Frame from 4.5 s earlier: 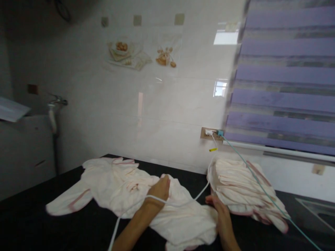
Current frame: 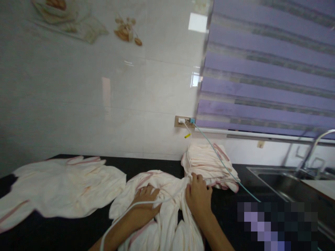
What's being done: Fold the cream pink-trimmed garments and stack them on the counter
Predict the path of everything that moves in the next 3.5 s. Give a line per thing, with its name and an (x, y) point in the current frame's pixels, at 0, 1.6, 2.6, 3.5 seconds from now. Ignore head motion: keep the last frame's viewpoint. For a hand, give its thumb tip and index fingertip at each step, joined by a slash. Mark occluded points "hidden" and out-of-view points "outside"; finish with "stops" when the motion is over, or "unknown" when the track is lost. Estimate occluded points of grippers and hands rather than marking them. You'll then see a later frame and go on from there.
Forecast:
cream pink-trimmed long-sleeve top: (165, 213) (160, 221) (167, 206) (155, 216)
left hand: (158, 205)/(159, 193) (166, 207)/(166, 194) (170, 218)/(173, 222) (141, 168)/(138, 173)
right hand: (192, 186)/(192, 178) (172, 207)/(175, 189) (197, 183)/(195, 180) (185, 188)/(185, 179)

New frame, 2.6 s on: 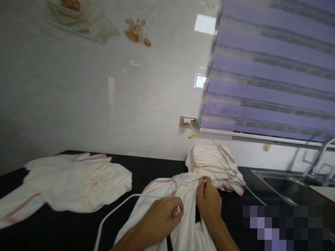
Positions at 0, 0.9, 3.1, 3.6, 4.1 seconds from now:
cream pink-trimmed long-sleeve top: (173, 206) (161, 215) (179, 213) (181, 214) (184, 215)
left hand: (176, 218)/(179, 222) (148, 167)/(144, 172) unknown
right hand: (203, 185)/(200, 181) (190, 189)/(190, 180) (193, 196)/(193, 179) (192, 199)/(189, 190) (187, 201)/(185, 188)

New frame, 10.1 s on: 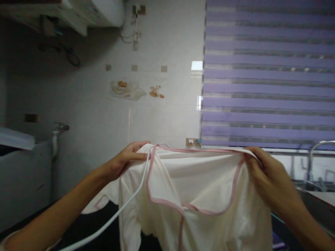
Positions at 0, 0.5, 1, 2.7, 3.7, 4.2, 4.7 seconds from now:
cream pink-trimmed long-sleeve top: (194, 216) (196, 219) (185, 221) (176, 219) (176, 224) (174, 225) (178, 231)
right hand: (246, 155)/(236, 152) (257, 159)/(245, 160) (224, 188)/(223, 195) (187, 206)/(185, 201) (214, 216)/(210, 202) (233, 229)/(232, 223) unknown

